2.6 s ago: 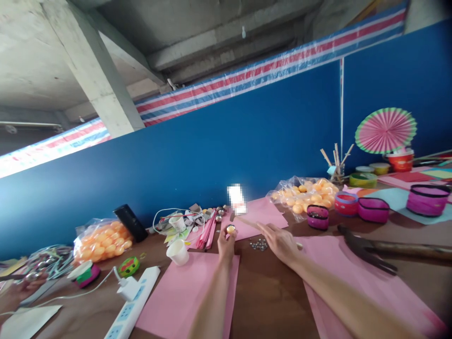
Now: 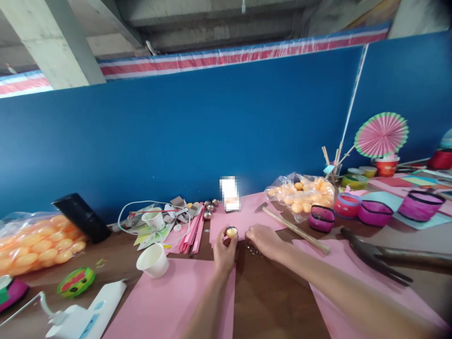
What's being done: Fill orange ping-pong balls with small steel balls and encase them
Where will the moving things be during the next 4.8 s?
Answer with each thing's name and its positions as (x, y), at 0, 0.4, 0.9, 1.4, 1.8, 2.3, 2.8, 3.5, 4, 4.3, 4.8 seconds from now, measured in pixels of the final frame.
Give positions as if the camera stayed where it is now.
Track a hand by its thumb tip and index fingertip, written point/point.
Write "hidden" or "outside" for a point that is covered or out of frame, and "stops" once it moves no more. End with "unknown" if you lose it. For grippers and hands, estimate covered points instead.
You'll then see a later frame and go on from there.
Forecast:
orange ping-pong ball with silver metal covering: (232, 233) (238, 233) (242, 235) (242, 235) (242, 235) (244, 237) stops
left hand: (237, 234)/(230, 225) (244, 239)/(236, 225) (247, 242)/(239, 227) (246, 242)/(239, 227) (246, 243)/(240, 228) (247, 244)/(243, 229) (247, 245)/(244, 230) (246, 239)/(242, 227) (242, 238)/(242, 231) stops
right hand: (251, 239)/(251, 243) (250, 234)/(249, 236) (249, 235)/(248, 239) (249, 236)/(248, 240) (249, 236)/(248, 240) (250, 238)/(249, 242) (249, 238)/(250, 239) (249, 235)/(246, 231) stops

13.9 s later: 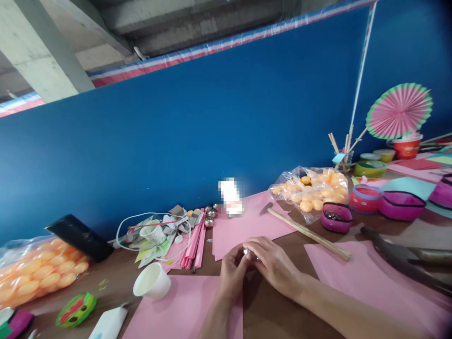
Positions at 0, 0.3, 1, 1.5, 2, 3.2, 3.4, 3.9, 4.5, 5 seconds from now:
orange ping-pong ball with silver metal covering: (248, 252) (248, 252) (249, 253) (250, 253) (253, 254) (251, 255) (249, 253) (232, 241) stops
left hand: (251, 254)/(253, 245) (256, 258)/(254, 246) (251, 252)/(254, 245) (253, 255)/(255, 248) (245, 252)/(252, 249) (244, 249)/(252, 247) (250, 252)/(254, 244) (229, 243)/(235, 237) (232, 244)/(229, 232) (233, 245)/(233, 241)
right hand: (258, 257)/(243, 248) (257, 258)/(241, 248) (259, 257)/(244, 247) (258, 258)/(243, 252) (257, 260)/(246, 250) (255, 260)/(242, 248) (256, 257)/(244, 246) (279, 224)/(273, 214) (267, 246)/(265, 251) (268, 248)/(267, 254)

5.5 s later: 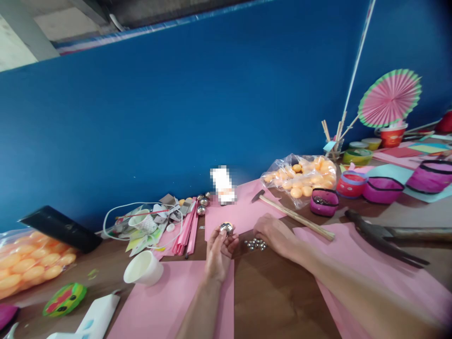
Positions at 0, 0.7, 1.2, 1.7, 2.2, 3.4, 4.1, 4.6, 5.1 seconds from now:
orange ping-pong ball with silver metal covering: (226, 229) (234, 230) (236, 230) (236, 231) (233, 232) (238, 231) stops
left hand: (226, 231)/(226, 226) (234, 234)/(229, 221) (235, 235)/(231, 221) (235, 235)/(232, 225) (236, 235)/(232, 222) (236, 235)/(233, 223) (233, 233)/(234, 222) (236, 236)/(234, 221) (239, 236)/(236, 221)
right hand: (257, 232)/(258, 238) (251, 228)/(251, 231) (248, 233)/(246, 234) (249, 230)/(248, 232) (249, 231)/(248, 233) (249, 233)/(249, 234) (248, 233)/(248, 234) (249, 232)/(246, 234) (247, 233)/(246, 238)

